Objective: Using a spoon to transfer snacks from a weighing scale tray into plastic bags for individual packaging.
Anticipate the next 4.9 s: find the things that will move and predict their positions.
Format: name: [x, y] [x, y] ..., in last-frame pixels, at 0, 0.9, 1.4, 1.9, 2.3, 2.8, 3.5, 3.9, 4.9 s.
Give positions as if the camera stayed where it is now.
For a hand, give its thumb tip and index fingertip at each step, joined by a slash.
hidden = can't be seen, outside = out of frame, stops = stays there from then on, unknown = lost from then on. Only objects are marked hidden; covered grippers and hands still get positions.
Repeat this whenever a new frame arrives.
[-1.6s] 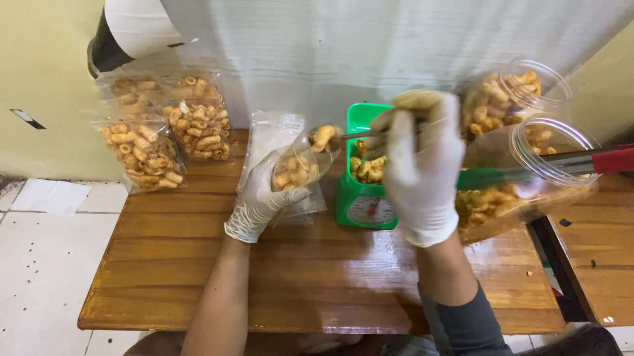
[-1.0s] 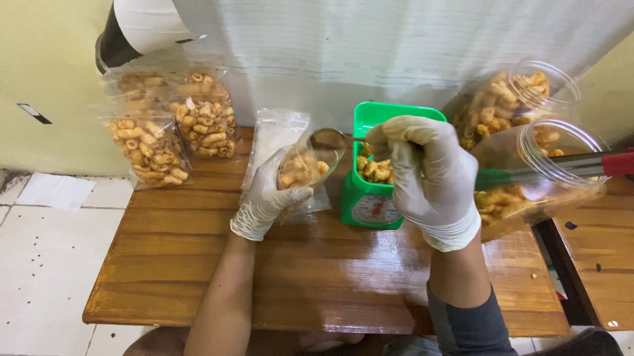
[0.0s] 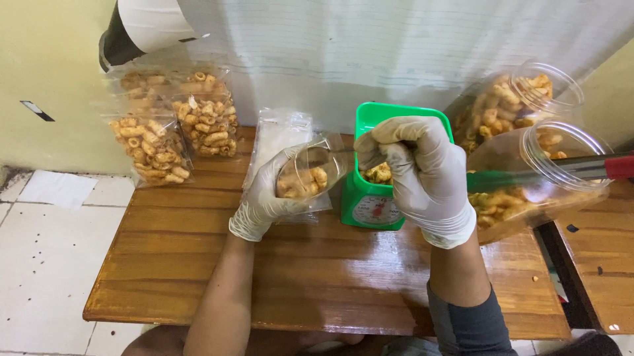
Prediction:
metal spoon: [343, 151] [338, 159] [345, 149] [422, 119] [433, 114] [407, 133] [403, 141] [410, 135] [358, 146]
clear plastic bag partly filled with snacks: [308, 175] [312, 178] [308, 168] [296, 156] [295, 156] [305, 164] [309, 165] [305, 163] [312, 166]
left hand: [316, 200]/[315, 146] [315, 201]/[310, 146] [320, 193]/[308, 143] [309, 178]/[295, 139] [309, 176]/[295, 137] [320, 192]/[299, 146] [324, 190]/[305, 149] [320, 193]/[303, 149] [320, 190]/[311, 152]
right hand: [391, 144]/[387, 138] [387, 150]/[384, 150] [395, 136]/[390, 136] [490, 89]/[490, 82] [498, 92]/[497, 82] [458, 94]/[451, 89] [448, 93]/[444, 87] [460, 94]/[459, 88] [404, 134]/[397, 142]

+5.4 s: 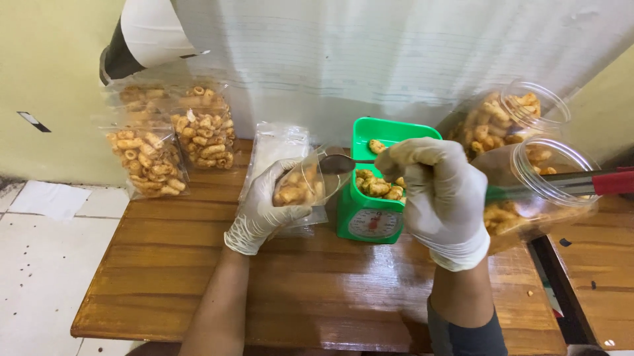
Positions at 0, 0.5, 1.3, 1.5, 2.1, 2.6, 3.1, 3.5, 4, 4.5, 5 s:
metal spoon: [355, 162] [335, 162] [333, 164] [332, 177] [329, 161] [367, 141] [418, 133] [390, 149] [397, 142] [350, 153] [353, 173]
clear plastic bag partly filled with snacks: [305, 184] [305, 183] [302, 181] [296, 176] [297, 177] [291, 168] [295, 171] [302, 175] [305, 176] [304, 172] [311, 190]
golden snack piece: hidden hidden hidden hidden hidden hidden hidden [358, 163] [365, 146] [315, 161] hidden
left hand: [312, 215]/[304, 169] [313, 215]/[297, 166] [317, 212]/[296, 161] [316, 212]/[296, 163] [315, 203]/[293, 153] [311, 194]/[288, 145] [307, 195]/[293, 155] [314, 202]/[296, 160] [320, 205]/[299, 168] [313, 196]/[300, 164] [319, 211]/[312, 167]
right hand: [398, 154]/[389, 162] [357, 163]/[351, 175] [368, 160]/[356, 160] [369, 156]/[362, 167] [378, 189]/[349, 162] [438, 142]/[439, 144] [477, 106]/[478, 97] [439, 109]/[437, 103] [452, 105]/[452, 100] [400, 137]/[396, 133] [401, 153]/[394, 154]

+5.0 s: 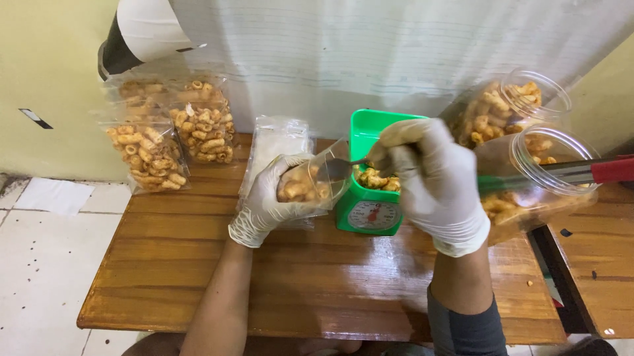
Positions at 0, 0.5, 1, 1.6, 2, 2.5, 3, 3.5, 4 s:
metal spoon: [351, 164] [337, 175] [346, 158] [416, 134] [421, 118] [397, 156] [401, 144] [336, 152] [341, 165]
clear plastic bag partly filled with snacks: [310, 182] [308, 184] [305, 178] [303, 171] [304, 173] [304, 175] [304, 175] [305, 171] [311, 181]
golden snack piece: hidden hidden hidden hidden hidden [370, 170] [370, 153] [312, 161] hidden
left hand: [318, 203]/[311, 159] [317, 207]/[307, 160] [314, 202]/[302, 158] [314, 192]/[299, 151] [316, 193]/[300, 153] [317, 203]/[297, 153] [319, 204]/[302, 155] [317, 199]/[303, 158] [322, 216]/[316, 165]
right hand: [398, 143]/[391, 145] [383, 153]/[380, 156] [406, 151]/[401, 152] [479, 108]/[474, 105] [485, 101]/[486, 98] [440, 104]/[436, 98] [450, 100]/[449, 95] [383, 137]/[376, 142] [395, 141]/[386, 142]

